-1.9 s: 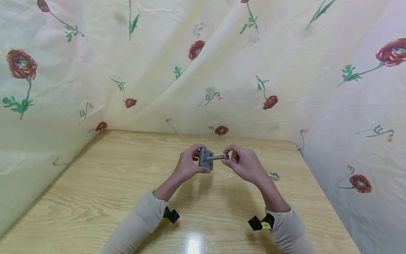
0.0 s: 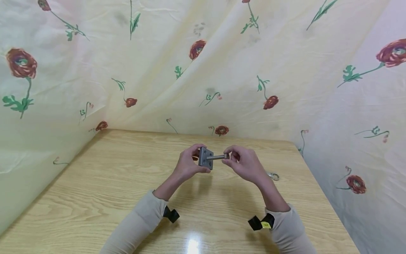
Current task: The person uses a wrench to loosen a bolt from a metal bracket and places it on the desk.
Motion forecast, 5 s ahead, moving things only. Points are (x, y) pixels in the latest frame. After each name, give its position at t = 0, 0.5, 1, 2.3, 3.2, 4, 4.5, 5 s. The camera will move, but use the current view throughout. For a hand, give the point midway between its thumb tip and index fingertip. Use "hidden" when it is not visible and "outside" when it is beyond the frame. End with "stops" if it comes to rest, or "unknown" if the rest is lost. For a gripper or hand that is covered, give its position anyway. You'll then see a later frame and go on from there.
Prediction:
gray metal bracket with holes: (206, 159) (206, 159) (206, 159) (205, 156) (200, 153) (180, 150) (175, 152) (172, 153)
long silver bolt: (219, 157) (219, 157) (219, 158) (217, 157) (219, 153) (213, 155) (205, 156) (199, 158)
left hand: (215, 159) (215, 159) (216, 159) (213, 157) (208, 153) (187, 150) (182, 153) (179, 153)
right hand: (230, 158) (230, 157) (236, 158) (231, 160) (233, 156) (225, 157) (217, 158) (211, 160)

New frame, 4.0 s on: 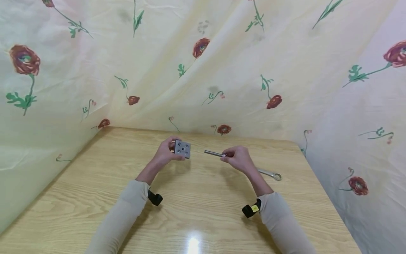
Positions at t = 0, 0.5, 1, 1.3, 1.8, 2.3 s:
gray metal bracket with holes: (183, 149) (177, 151) (174, 152) (173, 154) stops
long silver bolt: (215, 154) (207, 155) (202, 157) stops
left hand: (189, 149) (184, 151) (181, 152) (180, 153) stops
right hand: (228, 157) (219, 157) (213, 160) stops

